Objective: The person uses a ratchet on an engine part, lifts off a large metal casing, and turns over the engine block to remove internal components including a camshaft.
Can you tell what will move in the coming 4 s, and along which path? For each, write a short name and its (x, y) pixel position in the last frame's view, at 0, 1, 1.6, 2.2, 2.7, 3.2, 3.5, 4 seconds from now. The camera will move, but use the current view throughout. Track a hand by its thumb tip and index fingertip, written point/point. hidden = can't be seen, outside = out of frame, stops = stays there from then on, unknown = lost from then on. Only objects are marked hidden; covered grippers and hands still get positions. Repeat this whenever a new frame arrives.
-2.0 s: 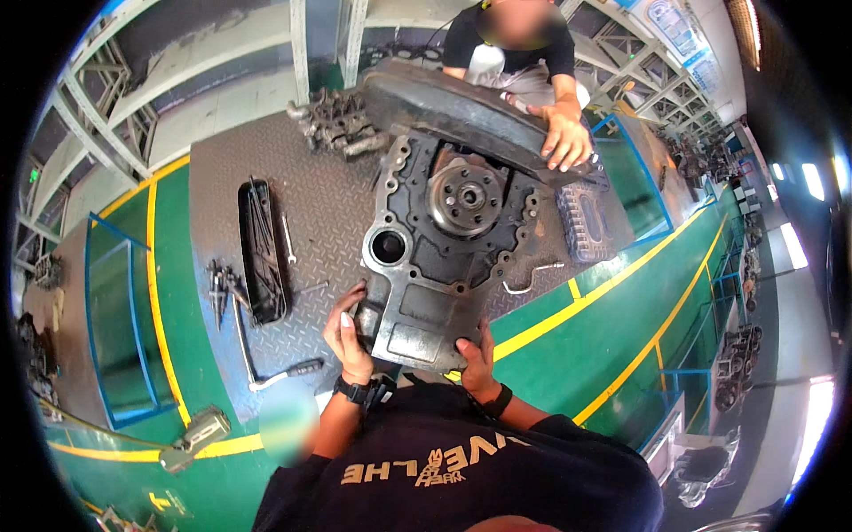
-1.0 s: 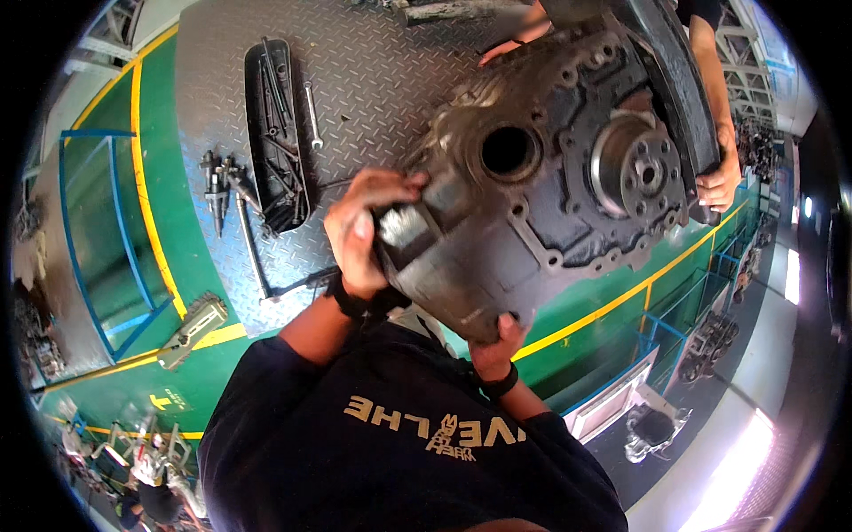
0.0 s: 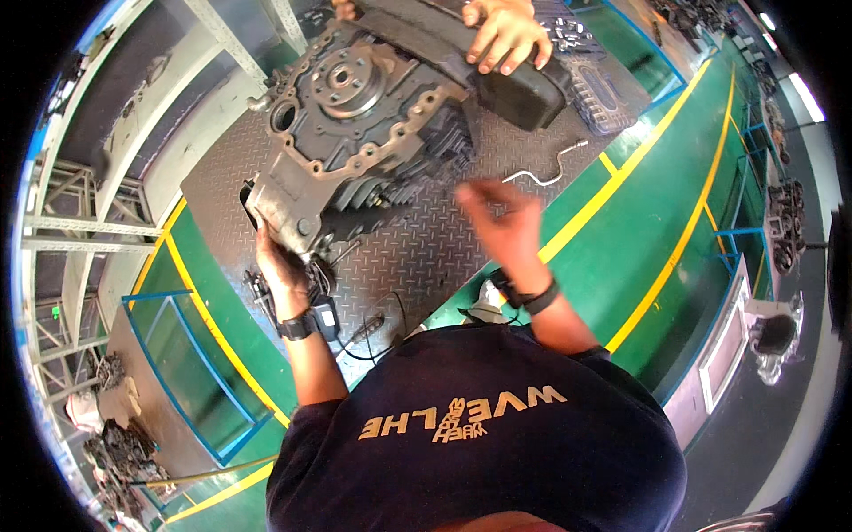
engine block with oil pan: (373, 120) (415, 91) (545, 59) (532, 38) (534, 34) (537, 38) (533, 37) (527, 45)
left hand: (259, 224)/(275, 202) (210, 270)/(239, 293) (333, 76)/(328, 118) outside/(435, 10) outside outside outside outside
right hand: (461, 198)/(470, 187) (576, 70)/(576, 37) (618, 77)/(622, 63) (607, 71)/(602, 66) (584, 80)/(590, 80) (580, 84)/(583, 84) (576, 80)/(579, 79) (567, 82)/(570, 89)

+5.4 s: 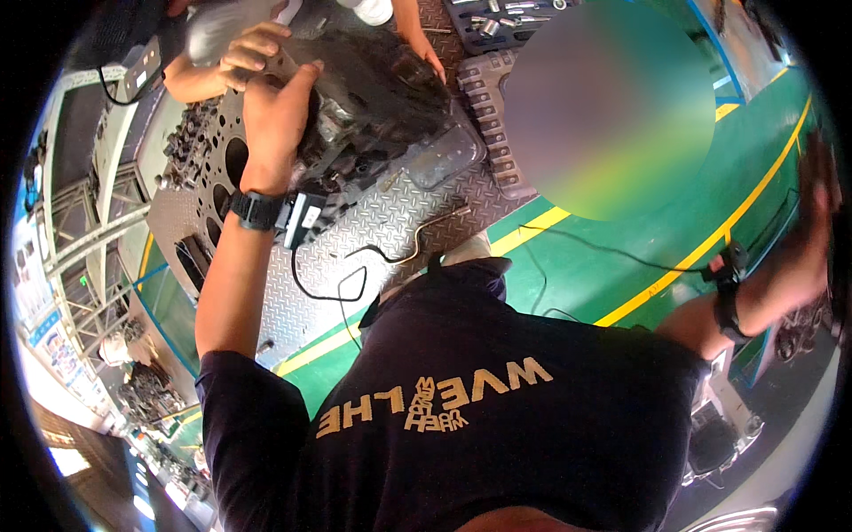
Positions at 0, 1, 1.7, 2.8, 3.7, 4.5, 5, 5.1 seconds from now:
engine block with oil pan: (353, 126) (343, 135) (309, 149) stops
left hand: (313, 71)/(299, 61) (292, 71)/(278, 78) (230, 229)/(220, 202) (399, 381)/(383, 357) (320, 431)/(316, 421) (239, 382)/(248, 345) (224, 310)/(240, 285) (231, 302)/(242, 281)
right hand: (815, 180)/(811, 138) (597, 110)/(572, 103) (503, 136)/(489, 144) (278, 350)/(252, 332) (227, 451)/(209, 439) (372, 283)/(298, 200) (481, 91)/(478, 69) (474, 92)/(471, 73)

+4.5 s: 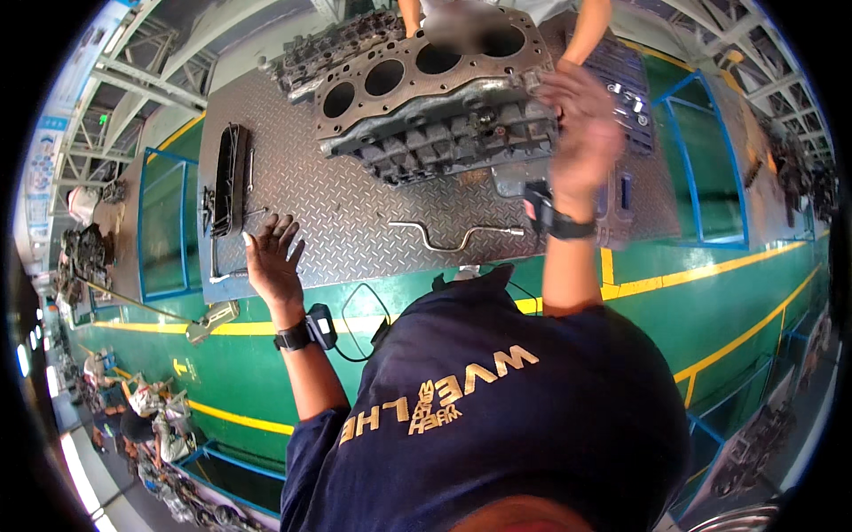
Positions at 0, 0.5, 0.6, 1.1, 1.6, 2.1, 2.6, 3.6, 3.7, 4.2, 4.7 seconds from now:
bunch of long dark bolts: hidden hidden hidden hidden (227, 162) (227, 162) (227, 162) (246, 145) (246, 144) (223, 146) (274, 136)
left hand: (244, 236)/(277, 214) (303, 151)/(321, 153) (314, 151)/(326, 152) (309, 145)/(314, 143) (279, 176)/(289, 177) (268, 189)/(276, 190) (270, 176)/(274, 179) (257, 159)/(250, 163) (257, 159)/(251, 163) (235, 155)/(238, 165) (283, 167)/(288, 161)
right hand: (608, 110)/(577, 65) (607, 121)/(607, 111) (601, 122)/(601, 113) (575, 100)/(577, 89) (413, 68)/(420, 56) (355, 102)/(365, 93) (355, 109)/(361, 104) (356, 116)/(361, 116) (357, 116)/(362, 115) (355, 116)/(359, 113) (292, 150)/(303, 127)

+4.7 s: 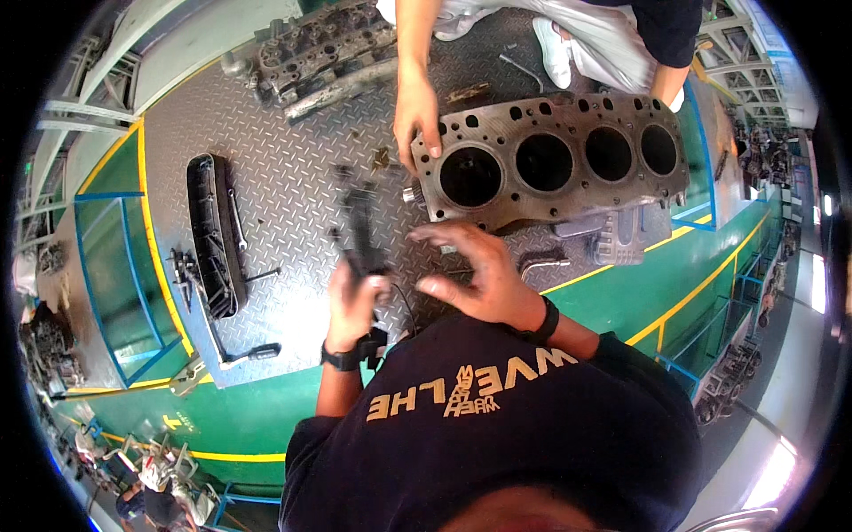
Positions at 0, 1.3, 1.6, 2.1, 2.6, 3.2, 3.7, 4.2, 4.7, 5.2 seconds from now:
bunch of long dark bolts: (359, 233) (559, 89) (568, 104) (502, 134) (534, 146) hidden hidden hidden hidden hidden
left hand: (378, 275)/(377, 260) (561, 103)/(569, 81) (556, 121)/(557, 91) (496, 103)/(479, 56) (534, 119)/(529, 69) (577, 145)/(565, 84) (476, 298)/(447, 190) (437, 370)/(420, 295) (415, 455)/(401, 419) (357, 463)/(346, 427)
right hand: (433, 277)/(433, 233) (675, 126)/(663, 115) (681, 118)/(669, 110) (659, 110)/(648, 84) (661, 123)/(645, 91) (715, 175)/(724, 138) (740, 293)/(756, 247) (684, 352)/(703, 321) unknown

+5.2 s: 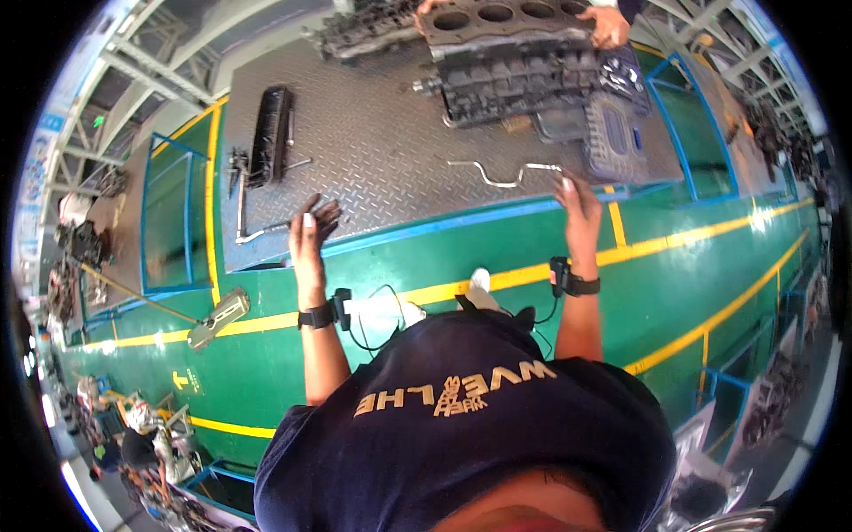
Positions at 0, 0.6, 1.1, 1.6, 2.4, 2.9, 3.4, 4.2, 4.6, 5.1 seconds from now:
flat wooden block: (515, 125) (520, 133) (515, 138) (495, 131) (480, 137) stops
left hand: (307, 216)/(316, 196) (323, 221)/(327, 222) (350, 198)/(346, 202) (374, 156)/(368, 153) (355, 190)/(348, 190) (296, 245)/(293, 238) (316, 366)/(321, 369) (322, 265)/(320, 268) (318, 229)/(315, 233) (275, 221)/(272, 227)
right hand: (569, 180)/(563, 169) (507, 146)/(529, 144) (499, 145)/(522, 139) (480, 134)/(505, 134) (461, 152)/(499, 147) (494, 203)/(506, 202) (602, 239)/(601, 243) (509, 226)/(512, 226) (521, 216)/(523, 222) (522, 203)/(521, 206)

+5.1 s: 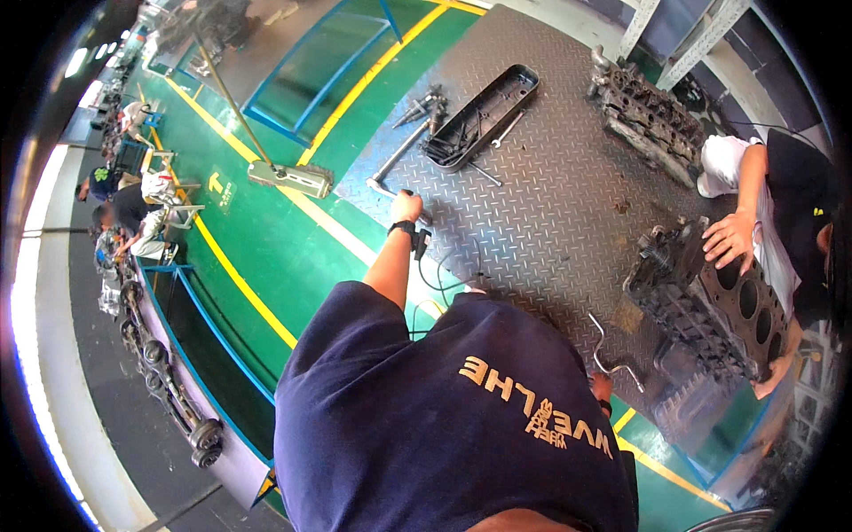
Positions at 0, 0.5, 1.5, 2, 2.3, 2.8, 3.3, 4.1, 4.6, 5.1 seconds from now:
metal camshaft: hidden hidden (752, 457) (752, 457) (752, 457) (752, 457) (751, 460) (737, 485) (703, 515) (711, 505)
left hand: (418, 195)/(410, 193) (476, 205)/(477, 201) (584, 284)/(585, 278) (697, 420)/(693, 413) (715, 457)/(711, 453) (716, 426)/(717, 420) (626, 507)/(622, 505) (615, 507)/(613, 500) (562, 513)/(562, 508) (596, 480)/(592, 474)
right hand: (594, 372)/(591, 371) (578, 376)/(579, 380) (553, 443)/(548, 443) (569, 474)/(564, 475) (605, 497)/(600, 499) (718, 446)/(715, 448) (733, 435)/(726, 441) (723, 460)/(719, 463) (693, 486)/(689, 490) (708, 472)/(704, 476)

